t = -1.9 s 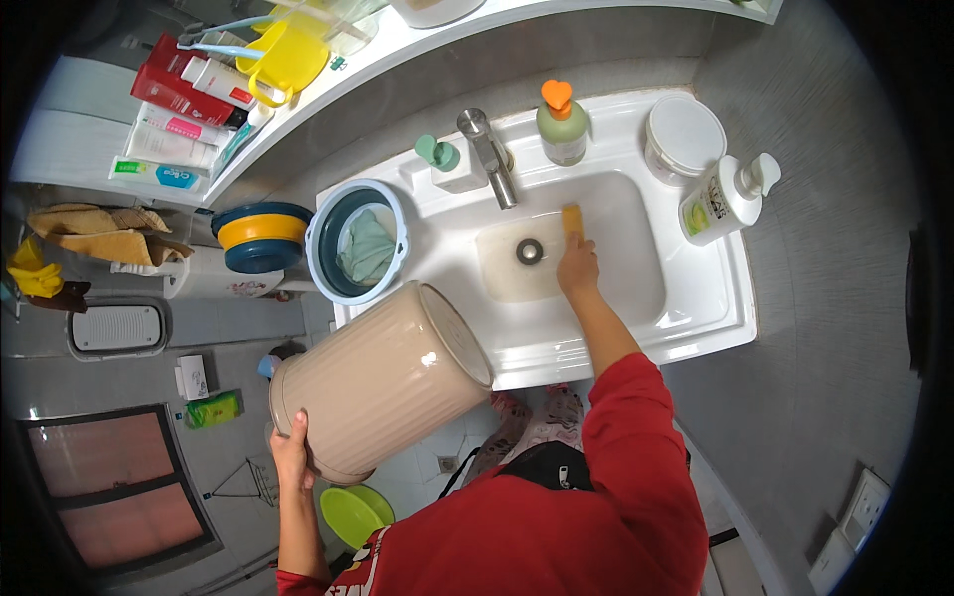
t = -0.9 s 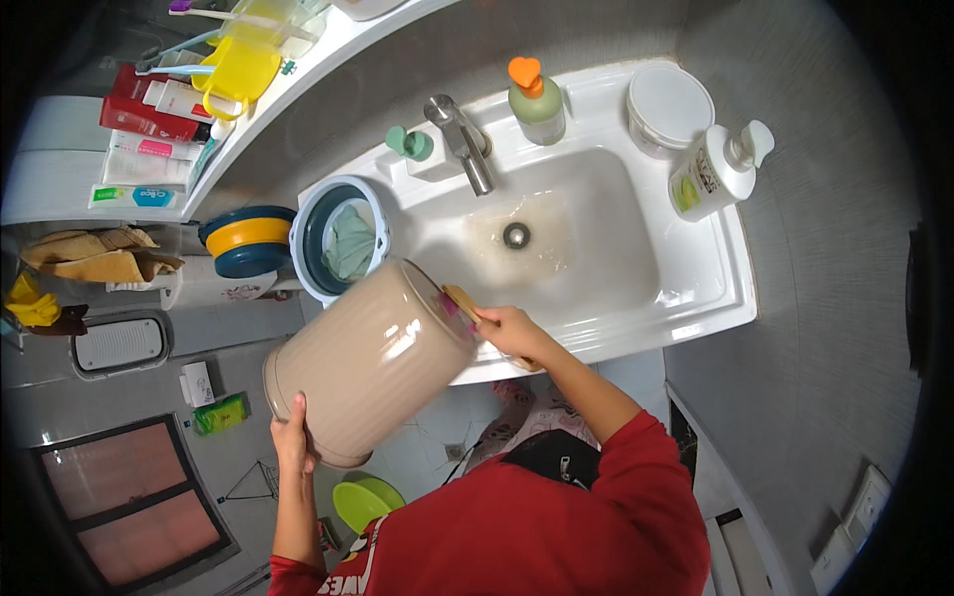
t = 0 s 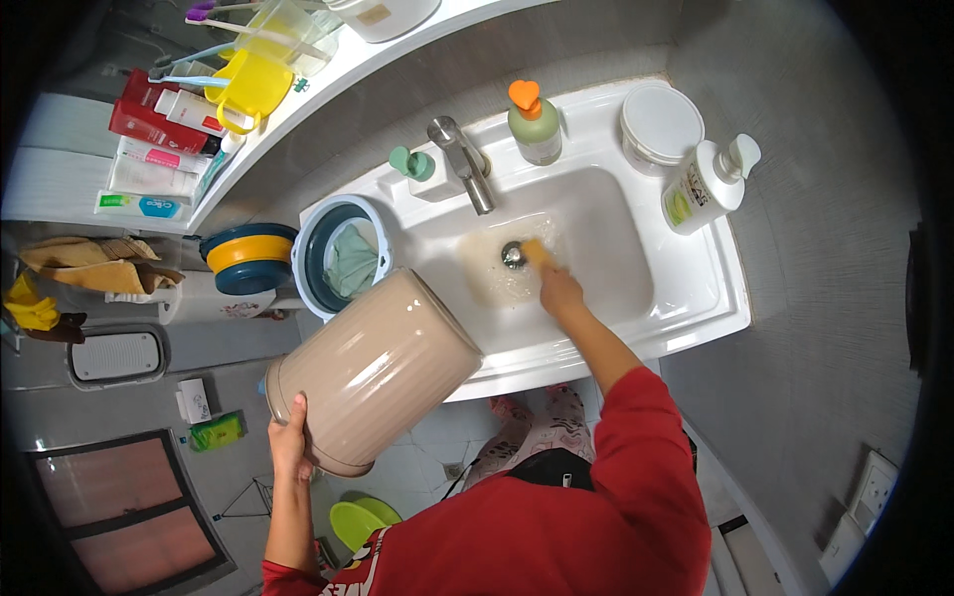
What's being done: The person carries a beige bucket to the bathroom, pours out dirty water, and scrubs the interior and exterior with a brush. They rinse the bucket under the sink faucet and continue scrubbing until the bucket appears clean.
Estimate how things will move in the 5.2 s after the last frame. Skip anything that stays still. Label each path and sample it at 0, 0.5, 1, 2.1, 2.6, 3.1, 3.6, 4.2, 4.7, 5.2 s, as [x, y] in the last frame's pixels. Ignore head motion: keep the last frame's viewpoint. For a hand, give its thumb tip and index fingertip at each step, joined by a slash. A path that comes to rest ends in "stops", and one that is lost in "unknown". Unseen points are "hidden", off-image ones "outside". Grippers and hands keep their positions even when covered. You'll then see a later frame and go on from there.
beige plastic bucket: [371, 371] [369, 373] [371, 378] [385, 384] [391, 407] [318, 405] [298, 431] [356, 397] [370, 390] [351, 401]
wooden scrub brush with pink bristles: [543, 259] [456, 344] [425, 322] [393, 377] [459, 331] [468, 322] [450, 353] [390, 329] [382, 351] [417, 362]
left hand: [299, 396]/[298, 394] [306, 392]/[308, 392] [320, 395]/[319, 391] [321, 396]/[343, 382] [292, 412]/[316, 402] [231, 427]/[253, 412] [380, 515]/[372, 506] [401, 503]/[393, 491] [347, 514]/[310, 495] [292, 452]/[261, 412]
right hand: [544, 279]/[548, 270] [479, 382]/[472, 346] [443, 363]/[433, 331] [441, 395]/[427, 364] [491, 331]/[488, 301] [497, 311]/[497, 280] [489, 330]/[490, 294] [447, 325]/[453, 283] [453, 356]/[440, 282] [470, 361]/[453, 320]

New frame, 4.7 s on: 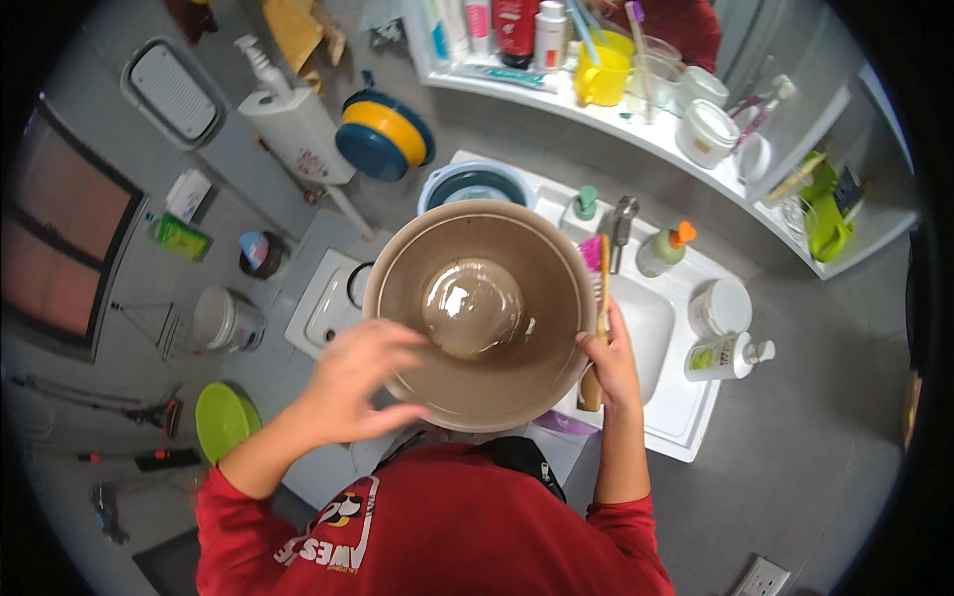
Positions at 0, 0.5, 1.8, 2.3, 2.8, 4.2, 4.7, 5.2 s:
beige plastic bucket: [480, 316] [459, 313] [407, 298] [414, 302] [419, 302] [395, 268] [405, 263] [405, 257]
wooden scrub brush with pink bristles: [599, 298] [593, 320] [695, 409] [706, 387] [706, 387] hidden hidden hidden
small thin-handled brush: hidden hidden hidden hidden [867, 166] [426, 279] [461, 289] [451, 296]
left hand: [419, 399]/[408, 360] [366, 312]/[362, 257] [316, 292]/[324, 231] [323, 298]/[329, 236] [329, 294]/[337, 235] [332, 248]/[337, 206] [347, 245]/[347, 206] [342, 240]/[346, 204]
right hand: [579, 336]/[597, 289] [585, 346]/[578, 316] [699, 363]/[690, 375] [789, 139]/[795, 148] [847, 158]/[850, 161] [438, 277]/[457, 276] [447, 316]/[458, 323] [444, 310]/[452, 316]

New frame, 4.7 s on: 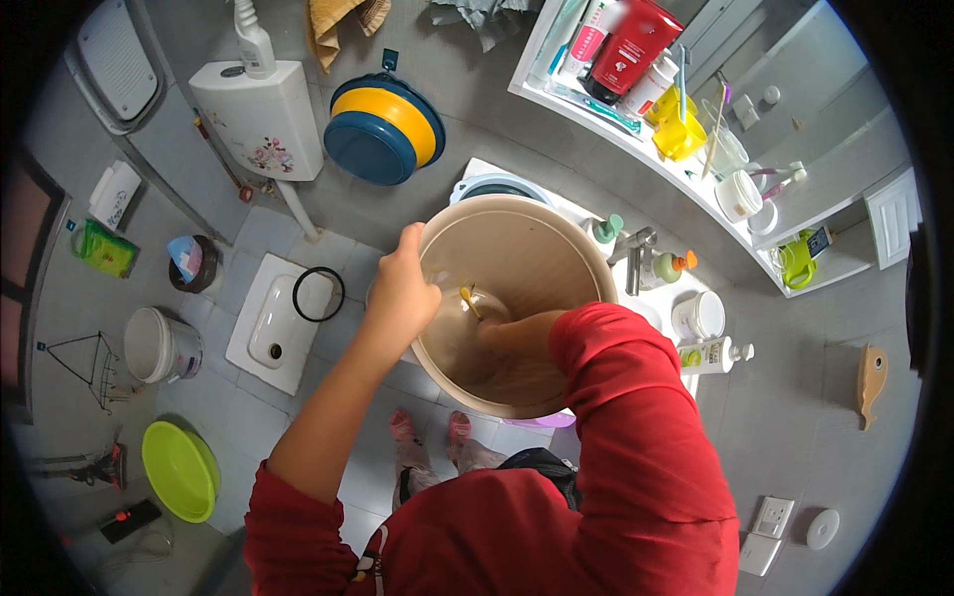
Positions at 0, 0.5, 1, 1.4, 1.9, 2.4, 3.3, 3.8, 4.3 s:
beige plastic bucket: [510, 304] [511, 299] [514, 298] [515, 300] [512, 296] [514, 295] [493, 356] [487, 378] [492, 378]
small thin-handled brush: [473, 305] [464, 313] [478, 302] [472, 292] [482, 284] [482, 311] [445, 332] [455, 358] [446, 363]
left hand: [424, 278]/[420, 227] [422, 273]/[422, 225] [427, 268]/[424, 222] [430, 271]/[430, 217] [429, 266]/[424, 216] [435, 272]/[428, 221] [389, 340]/[389, 285] [385, 352]/[385, 299] [392, 348]/[392, 296]
right hand: [461, 334]/[469, 340] [460, 329]/[464, 333] [486, 320]/[488, 323] [498, 299]/[496, 294] [499, 287]/[500, 284] [486, 350]/[485, 351] [450, 327]/[462, 323] [458, 349]/[460, 341] [457, 363]/[466, 369]

